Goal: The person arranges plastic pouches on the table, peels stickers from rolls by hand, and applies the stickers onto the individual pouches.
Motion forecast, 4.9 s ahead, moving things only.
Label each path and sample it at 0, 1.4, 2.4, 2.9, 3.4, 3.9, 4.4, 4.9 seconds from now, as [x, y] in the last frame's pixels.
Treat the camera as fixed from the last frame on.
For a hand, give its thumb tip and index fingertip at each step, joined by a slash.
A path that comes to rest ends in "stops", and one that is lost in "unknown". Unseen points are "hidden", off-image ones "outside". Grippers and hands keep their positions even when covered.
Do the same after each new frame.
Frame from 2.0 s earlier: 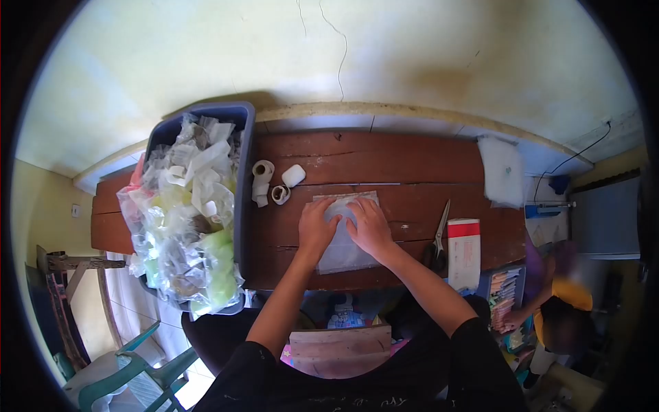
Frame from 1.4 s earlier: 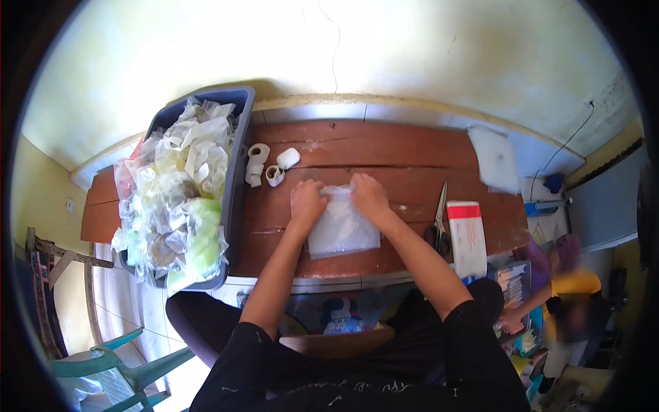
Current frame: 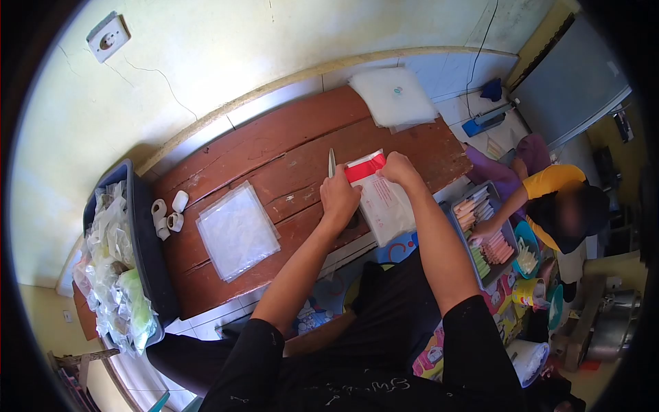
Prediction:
white plastic pack with red band: [381, 198] [239, 234] stops
left hand: [357, 188]/[344, 169] [233, 242]/[213, 221] [248, 275]/[241, 266] [245, 273]/[243, 272] [247, 272]/[245, 266] [244, 267]/[253, 268] [247, 270]/[255, 264] [253, 280]/[259, 263]
right hand: [377, 175]/[387, 167] [261, 250]/[256, 231] [261, 264]/[262, 261] [260, 259]/[260, 257] [262, 265]/[259, 261] [259, 263]/[262, 260] stops

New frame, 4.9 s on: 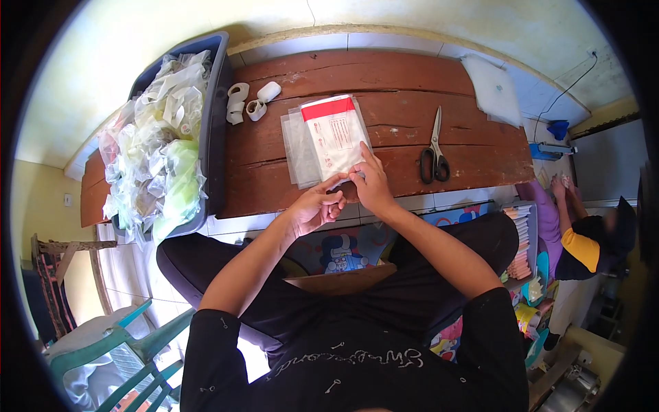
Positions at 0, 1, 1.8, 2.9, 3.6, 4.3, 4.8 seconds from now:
left hand: [342, 192]/[349, 178] [349, 195]/[352, 174] [344, 172]/[339, 148] [350, 171]/[338, 144] [351, 172]/[343, 146] [350, 168]/[340, 143] [352, 169]/[338, 144]
right hand: [350, 176]/[352, 173] [350, 181]/[352, 170] [358, 169]/[361, 167] [356, 174]/[362, 170] [358, 171]/[362, 169] [355, 169]/[358, 166] [365, 169]/[368, 164]

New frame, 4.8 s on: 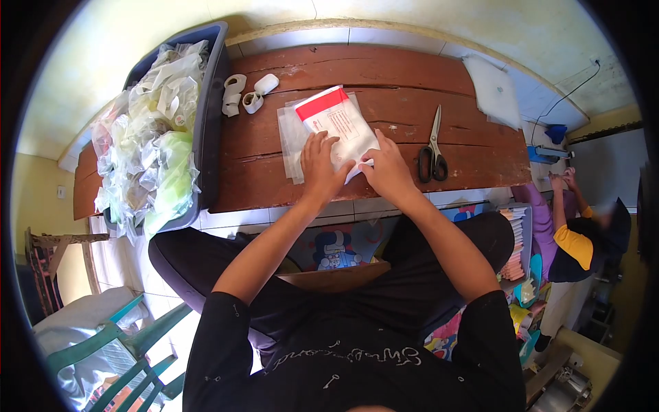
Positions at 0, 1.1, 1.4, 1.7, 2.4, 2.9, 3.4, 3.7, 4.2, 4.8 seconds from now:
left hand: [349, 165]/[336, 140] [346, 156]/[332, 132] [343, 155]/[332, 129] [343, 157]/[332, 133] [342, 150]/[331, 126] [341, 149]/[330, 126] [338, 148]/[329, 125] [339, 147]/[329, 124] [338, 147]/[328, 123] [339, 144]/[331, 130]
right hand: [362, 165]/[365, 160] [351, 154]/[353, 154] [351, 155]/[351, 156] [352, 153]/[351, 155] [347, 150]/[351, 153] [347, 150]/[350, 152] [344, 147]/[349, 153] [342, 147]/[348, 154] [341, 143]/[342, 147] [343, 141]/[345, 147]

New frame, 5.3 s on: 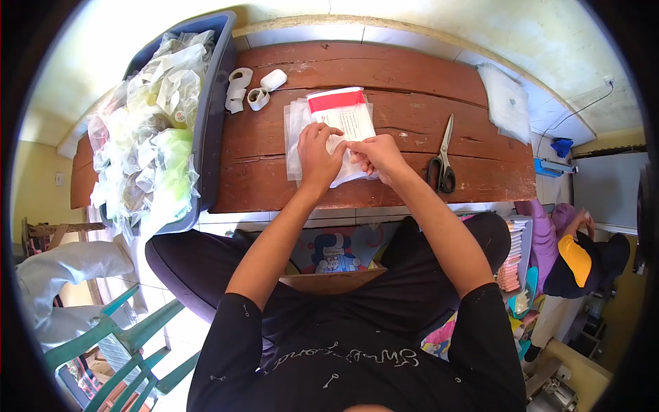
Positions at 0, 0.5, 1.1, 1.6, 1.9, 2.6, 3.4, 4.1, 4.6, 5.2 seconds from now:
strip of clear tape: hidden hidden hidden [355, 194] [355, 196] [351, 195] [342, 188] [339, 178] [345, 179] [352, 180]
left hand: [343, 145]/[338, 135] [342, 145]/[336, 131] [341, 143]/[336, 133] [338, 141]/[333, 133] [338, 145]/[331, 134] [335, 180]/[341, 176] [331, 184]/[336, 179] [326, 168]/[330, 164] [332, 164]/[332, 162] [349, 174]/[350, 171]
right hand: [349, 145]/[354, 154] [345, 145]/[347, 151] [353, 161]/[352, 158] [375, 224]/[358, 208] [383, 237]/[357, 210] [380, 228]/[358, 206] [343, 195]/[346, 204] [342, 189]/[343, 194] [357, 189]/[357, 192] [355, 192]/[357, 189]

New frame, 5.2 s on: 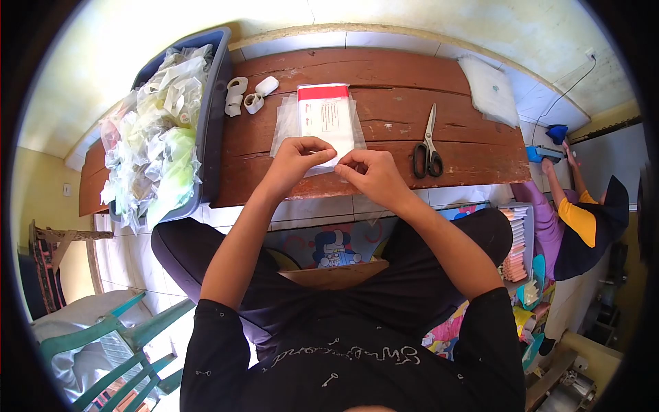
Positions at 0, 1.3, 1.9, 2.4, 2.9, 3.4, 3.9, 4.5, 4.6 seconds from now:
strip of clear tape: [336, 161] [331, 156] [333, 144] [363, 127] [356, 126] [344, 102] [318, 68] [310, 67] [310, 67]
left hand: [332, 155]/[334, 154] [312, 138]/[315, 133] [304, 137]/[312, 134] [307, 141]/[316, 135] [349, 142]/[352, 134] [328, 107]/[329, 108] [305, 69]/[305, 68] [298, 66]/[291, 62] [299, 66]/[293, 62]
right hand: [338, 170]/[341, 169] [351, 156]/[343, 152] [350, 142]/[342, 132] [372, 115]/[369, 112] [364, 117]/[362, 113] [358, 94]/[358, 91] [332, 62]/[334, 60] [322, 62]/[324, 64] [322, 63]/[324, 64]

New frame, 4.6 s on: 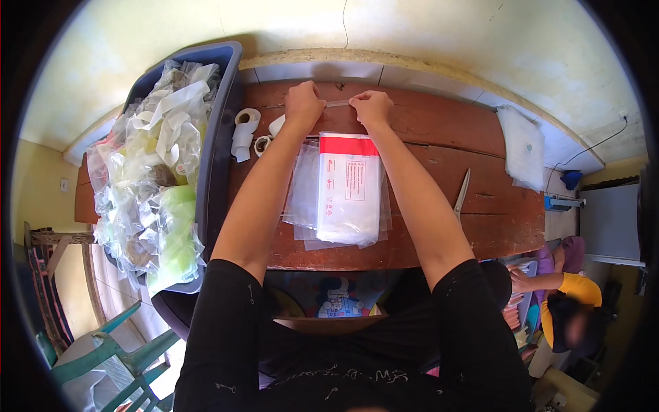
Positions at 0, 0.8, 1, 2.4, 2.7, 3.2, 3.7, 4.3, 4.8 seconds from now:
left hand: [324, 103]/[317, 96] [313, 105]/[296, 94] [328, 106]/[300, 91] [330, 250]/[332, 249] [333, 245]/[336, 245] [337, 245]/[335, 234] [334, 238]/[335, 236] [336, 243]/[338, 245] [345, 248]/[344, 239]
right hand: [351, 100]/[353, 102] [350, 94]/[362, 104] [341, 102]/[362, 102] [363, 255]/[364, 245] [360, 251]/[361, 245] [361, 245]/[357, 244] [360, 253]/[352, 248] [361, 242]/[361, 239] [360, 245]/[356, 239]

